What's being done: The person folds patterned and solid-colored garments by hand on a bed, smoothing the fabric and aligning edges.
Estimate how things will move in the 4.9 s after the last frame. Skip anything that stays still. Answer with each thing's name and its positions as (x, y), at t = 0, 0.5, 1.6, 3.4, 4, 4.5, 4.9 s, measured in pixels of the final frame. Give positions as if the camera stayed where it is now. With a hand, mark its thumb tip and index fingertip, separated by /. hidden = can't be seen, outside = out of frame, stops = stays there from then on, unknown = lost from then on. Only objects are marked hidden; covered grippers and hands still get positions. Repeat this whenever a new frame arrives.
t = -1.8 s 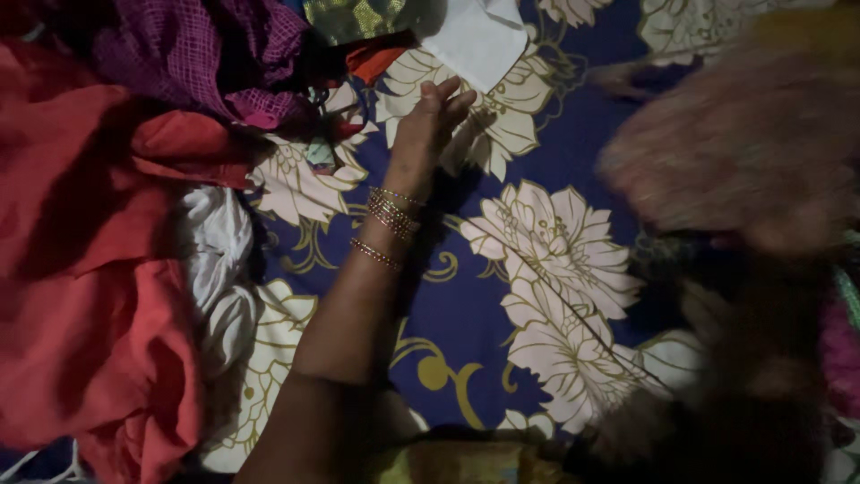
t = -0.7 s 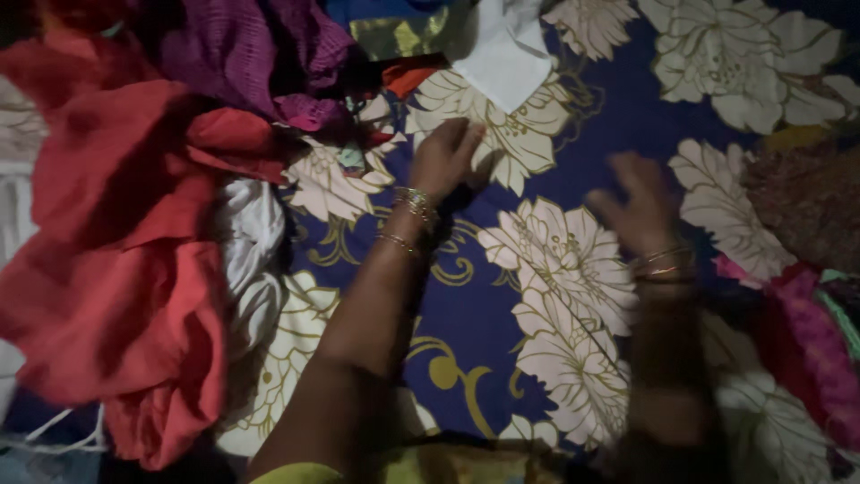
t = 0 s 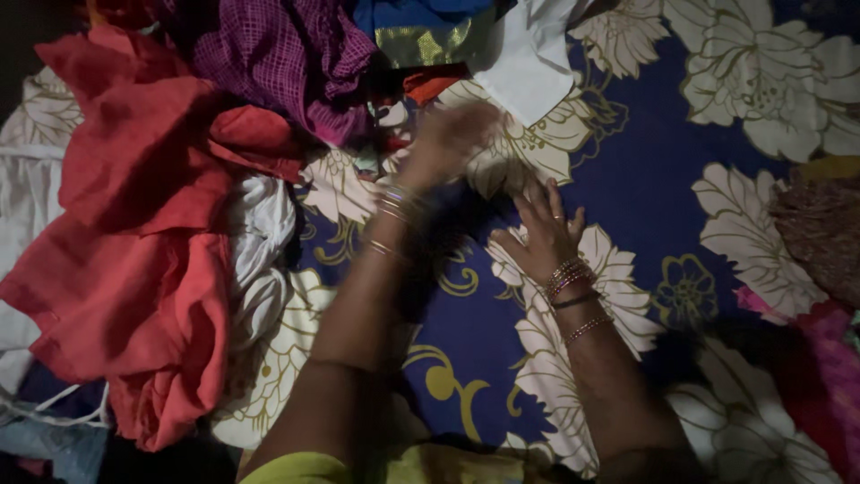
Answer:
purple checked blouse with pink lining: (289, 65) (308, 62) (540, 158) (696, 193) (510, 196) (490, 176) (559, 177)
left hand: (481, 143)/(494, 117) (407, 94)/(404, 81) (530, 146)/(467, 49) (542, 206)/(534, 179) (349, 54)/(305, 34) (526, 226)/(517, 195) (493, 140)/(488, 125)
right hand: (495, 237)/(510, 191) (493, 237)/(507, 191) (643, 190)/(631, 176) (771, 225)/(845, 176) (591, 257)/(580, 208) (640, 228)/(658, 199) (825, 216)/outside

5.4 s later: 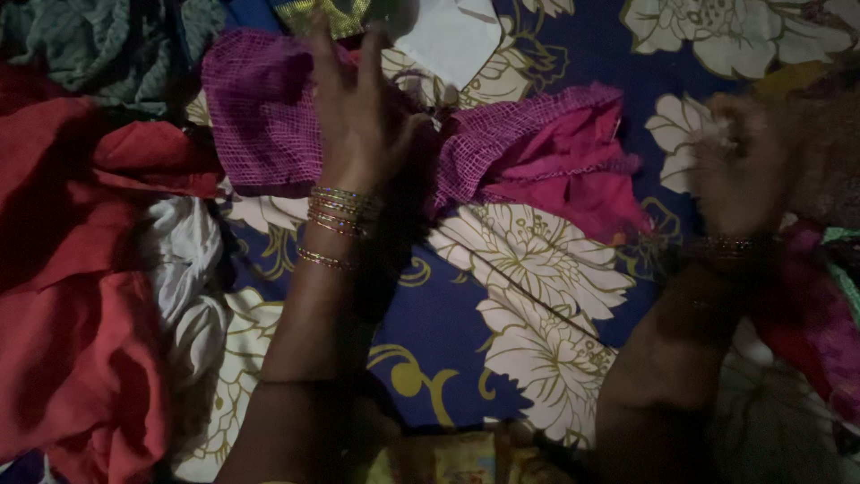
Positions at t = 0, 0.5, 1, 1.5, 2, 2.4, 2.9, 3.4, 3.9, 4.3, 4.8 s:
purple checked blouse with pink lining: (437, 145) (420, 125) (470, 137) (462, 205) (488, 143) (488, 130) (484, 140) (499, 178) (505, 159) stops
left hand: (424, 111)/(377, 18) (463, 179)/(469, 99) (169, 87)/(131, 43) (216, 79)/(162, 51) (393, 139)/(379, 119) (412, 164)/(410, 122) (320, 172)/(312, 148) (471, 170)/(474, 153) (426, 128)/(408, 96) (447, 158)/(456, 122) (445, 167)/(413, 93)
right hand: (695, 130)/(718, 100) (572, 197)/(574, 151) (710, 147)/(715, 135) (653, 164)/(672, 146) (683, 154)/(724, 119) (597, 204)/(595, 129) (730, 172)/(759, 127) (558, 169)/(553, 143) (636, 140)/(695, 102) (497, 184)/(506, 130) (602, 131)/(650, 102)

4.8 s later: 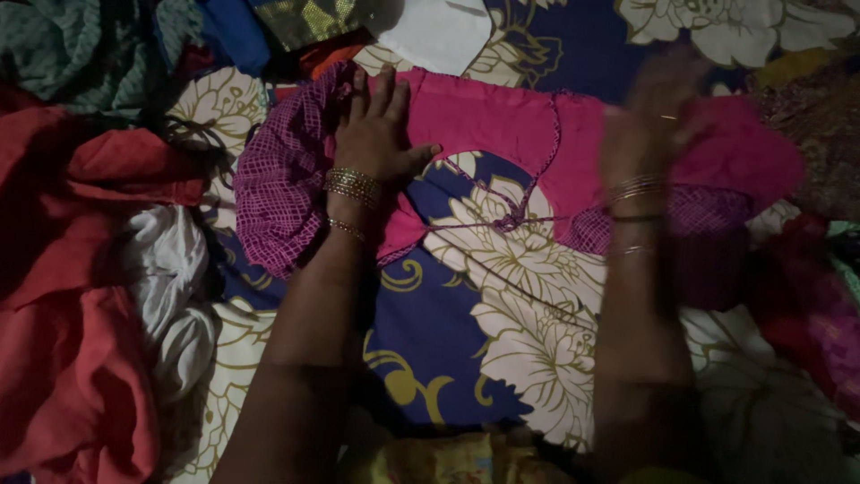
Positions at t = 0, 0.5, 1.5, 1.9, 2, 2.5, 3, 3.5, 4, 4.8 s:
right hand: (603, 110)/(652, 77) (600, 123)/(652, 82) (600, 126)/(590, 112) (570, 138)/(569, 130) (552, 198)/(535, 177) (532, 145)/(553, 91) (476, 173)/(477, 121) (608, 99)/(659, 55) (625, 109)/(655, 81) (594, 133)/(603, 129)

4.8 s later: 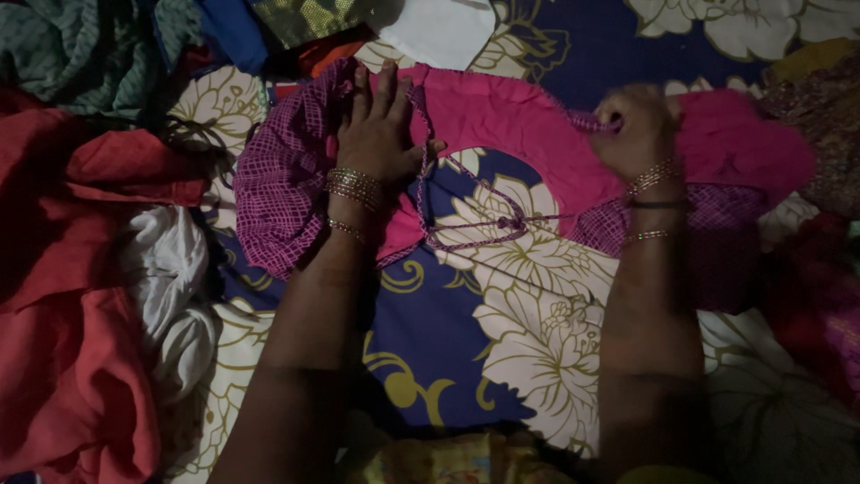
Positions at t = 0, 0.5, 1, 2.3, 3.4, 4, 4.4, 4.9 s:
left hand: (440, 148)/(404, 77) (439, 150)/(402, 80) (440, 149)/(403, 78) (443, 142)/(404, 66) (462, 135)/(433, 70) (451, 117)/(383, 52) (450, 113)/(383, 51) (453, 116)/(390, 57)
right hand: (601, 131)/(611, 127) (668, 116)/(676, 104) (741, 112)/(748, 92) (537, 145)/(550, 82) stops

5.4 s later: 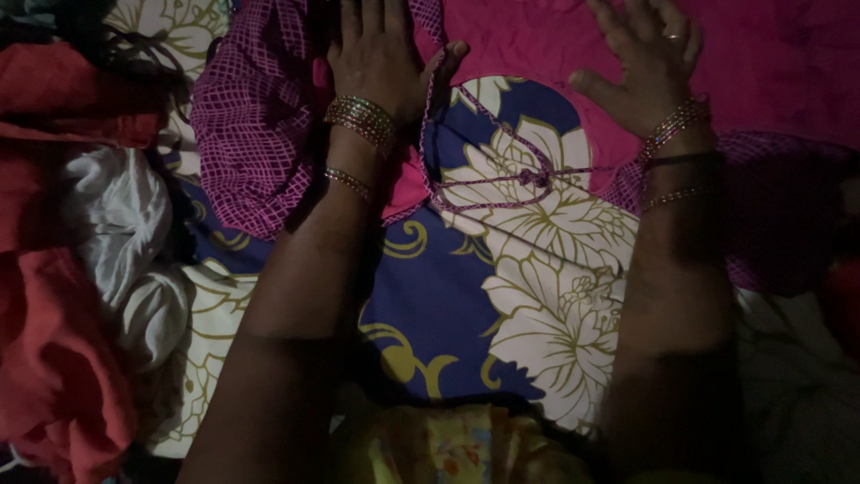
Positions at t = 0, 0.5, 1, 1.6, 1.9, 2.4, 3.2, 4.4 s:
purple checked blouse with pink lining: (524, 71) (523, 69) (519, 83) (528, 83) (530, 76) (519, 92) (540, 131) (602, 127)
left hand: (466, 49)/outside (465, 49)/outside (465, 77)/outside (504, 112)/(507, 51) (437, 98)/(404, 1) (310, 47)/outside outside (429, 87)/(400, 62)
right hand: (566, 83)/outside (568, 84)/outside (523, 104)/(526, 33) (520, 96)/(515, 27) (615, 66)/outside (466, 145)/(476, 63) (511, 259)/(521, 258) (606, 129)/(592, 84)

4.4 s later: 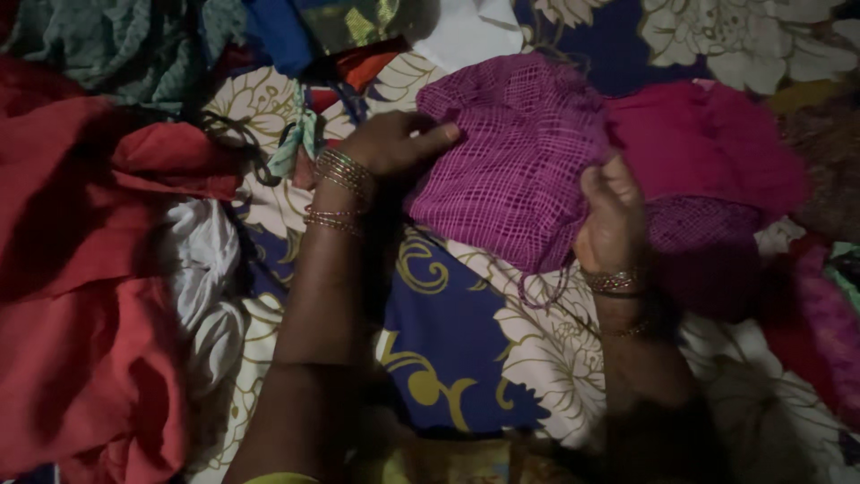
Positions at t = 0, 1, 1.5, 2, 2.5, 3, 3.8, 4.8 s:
purple checked blouse with pink lining: (585, 168) (603, 144) (603, 141) (598, 145) (596, 149) (588, 149) (530, 134) (543, 121)
left hand: (454, 136)/(426, 122) (439, 90)/(445, 96) (425, 82)/(441, 76) (419, 100)/(416, 19) (532, 218)/(545, 138) (471, 174)/(489, 145) (287, 22)/(290, 14) (325, 48)/(304, 1)
right hand: (589, 166)/(577, 135) (607, 167)/(655, 106) (624, 154)/(645, 114) (620, 154)/(629, 131) (533, 191)/(536, 183) (519, 184)/(529, 175) (612, 216)/(616, 193) (675, 182)/(663, 161)

